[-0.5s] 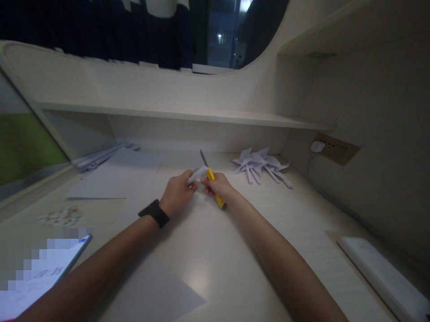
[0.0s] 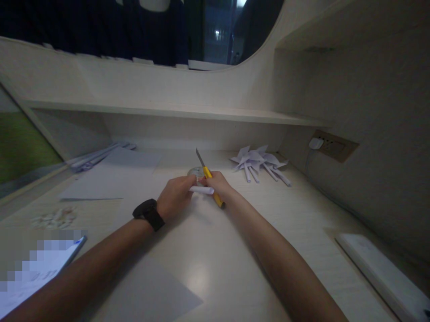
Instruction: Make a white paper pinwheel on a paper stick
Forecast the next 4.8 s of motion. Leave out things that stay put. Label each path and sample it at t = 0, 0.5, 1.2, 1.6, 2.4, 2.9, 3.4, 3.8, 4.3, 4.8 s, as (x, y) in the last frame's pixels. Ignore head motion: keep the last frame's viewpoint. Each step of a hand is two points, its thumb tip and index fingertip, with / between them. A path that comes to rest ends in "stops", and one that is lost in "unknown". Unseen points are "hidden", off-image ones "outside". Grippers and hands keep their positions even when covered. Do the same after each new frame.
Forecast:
rolled white paper stick: (193, 185) (195, 195) (180, 177) (191, 182) (188, 182) (185, 180) (187, 181) (185, 181) stops
yellow utility knife: (210, 180) (209, 180) (209, 180) (214, 164) (227, 187) (225, 186) stops

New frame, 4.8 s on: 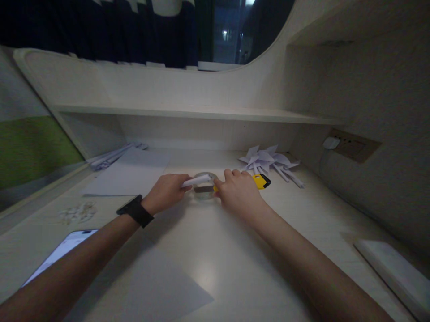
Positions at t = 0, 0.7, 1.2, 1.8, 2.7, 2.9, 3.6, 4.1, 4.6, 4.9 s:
rolled white paper stick: (192, 182) (192, 181) (188, 181) (189, 180) (197, 181) (191, 172) (158, 185) (165, 211) (184, 234) (185, 232)
yellow utility knife: (232, 186) (230, 187) (206, 178) (200, 180) (206, 181) (207, 183) (221, 204) (230, 232) (230, 251) (230, 251)
roll of clear tape: (204, 185) (204, 186) (196, 188) (194, 186) (201, 187) (203, 184) (200, 189) stops
left hand: (190, 186)/(189, 187) (191, 186)/(187, 188) (191, 184)/(187, 188) (188, 184)/(193, 184) (197, 182)/(199, 184) (193, 176)/(196, 179) (182, 190)/(190, 192) (189, 220)/(191, 219) (203, 247)/(208, 243) (203, 245)/(208, 243)
right hand: (216, 192)/(218, 184) (214, 189)/(219, 184) (201, 187)/(201, 181) (195, 187)/(199, 186) (204, 190)/(205, 188) (204, 193)/(205, 191) (216, 204)/(221, 200) (226, 229)/(229, 228) (204, 238)/(207, 238) (208, 237)/(210, 244)

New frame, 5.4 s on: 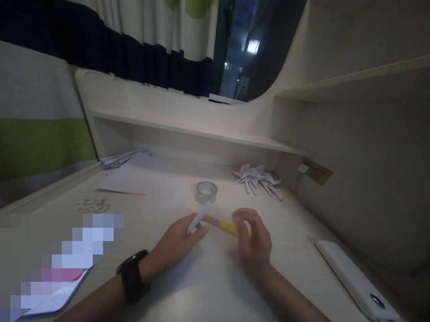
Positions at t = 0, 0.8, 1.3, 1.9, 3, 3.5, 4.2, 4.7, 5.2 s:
rolled white paper stick: (198, 220) (207, 235) (208, 232) (211, 232) (210, 233) (209, 239) (211, 238) hidden hidden
left hand: (207, 227)/(209, 223) (207, 240)/(205, 237) (205, 237)/(212, 233) (206, 237)/(212, 235) (205, 235)/(211, 236) (206, 241)/(212, 240) (207, 240)/(212, 241) (208, 244)/(214, 242) (206, 241)/(214, 236)
right hand: (238, 220)/(236, 221) (216, 231)/(223, 217) (216, 227)/(223, 216) (214, 230)/(221, 219) (217, 230)/(220, 226) (215, 236)/(218, 239) (214, 237)/(218, 237) (213, 239)/(218, 238) (216, 233)/(218, 236)

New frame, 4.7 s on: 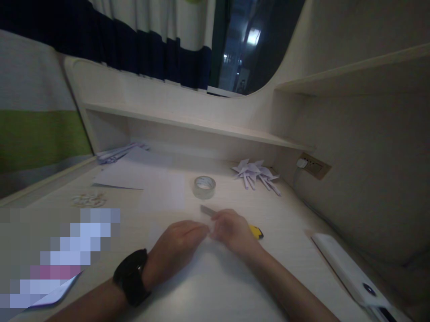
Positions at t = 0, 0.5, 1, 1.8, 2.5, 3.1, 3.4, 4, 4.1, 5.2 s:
rolled white paper stick: hidden hidden hidden (210, 226) (209, 227) (209, 227) (209, 226) (212, 223) (213, 221) (201, 222)
left hand: (206, 237)/(212, 236) (204, 234)/(212, 230) (202, 235)/(210, 231) (202, 235)/(212, 231) (199, 238)/(211, 233) (200, 242)/(210, 236) (199, 241)/(209, 234) (199, 236)/(210, 229) (201, 234)/(211, 228) (204, 213)/(210, 214)
right hand: (211, 233)/(216, 232) (214, 226)/(216, 229) (214, 227)/(216, 229) (213, 228)/(215, 230) (214, 229)/(213, 230) (217, 230)/(214, 229) (218, 229)/(214, 228) (219, 228)/(220, 215) (220, 225)/(222, 213) (225, 200)/(230, 190)

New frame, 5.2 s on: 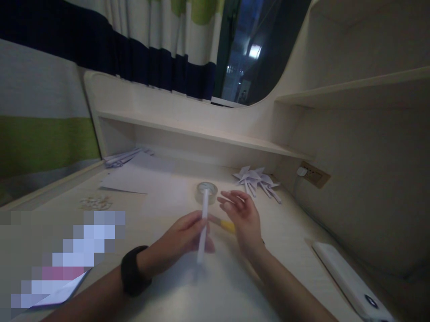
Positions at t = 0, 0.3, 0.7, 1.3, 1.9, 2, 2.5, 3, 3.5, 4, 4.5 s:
rolled white paper stick: (204, 227) (208, 225) (204, 238) (212, 242) (212, 235) (212, 235) (213, 238) (213, 238) (212, 237) (211, 225) (205, 222)
left hand: (207, 218)/(213, 219) (209, 221)/(214, 232) (212, 230)/(217, 241) (218, 247)/(221, 250) (214, 237)/(217, 233) (215, 238)/(217, 235) (213, 241)/(214, 242) (211, 242)/(214, 241) (212, 241)/(220, 237) (208, 227)/(210, 230) (204, 221)/(207, 224)
right hand: (227, 206)/(233, 196) (221, 204)/(227, 195) (219, 211)/(222, 201) (219, 207)/(219, 204) (223, 209)/(223, 206) (224, 210)/(223, 206) (222, 212)/(221, 208) (220, 213)/(218, 211) (222, 209)/(220, 212) (221, 212)/(222, 211) (215, 223)/(212, 220)

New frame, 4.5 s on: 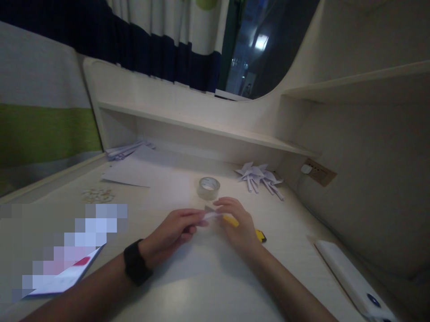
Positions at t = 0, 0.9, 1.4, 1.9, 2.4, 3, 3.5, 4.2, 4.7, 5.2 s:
left hand: (207, 216)/(210, 218) (207, 224)/(208, 222) (205, 224)/(201, 235) (205, 220)/(206, 224) (204, 221)/(209, 218) (204, 226)/(206, 222) (204, 222)/(208, 222) stops
right hand: (218, 218)/(215, 215) (218, 222)/(220, 208) (216, 226)/(218, 211) (217, 225)/(219, 209) (221, 223)/(222, 209) (216, 225)/(219, 212) (216, 223)/(219, 214) (217, 225)/(220, 213) (216, 222)/(219, 216) (215, 227)/(219, 216)

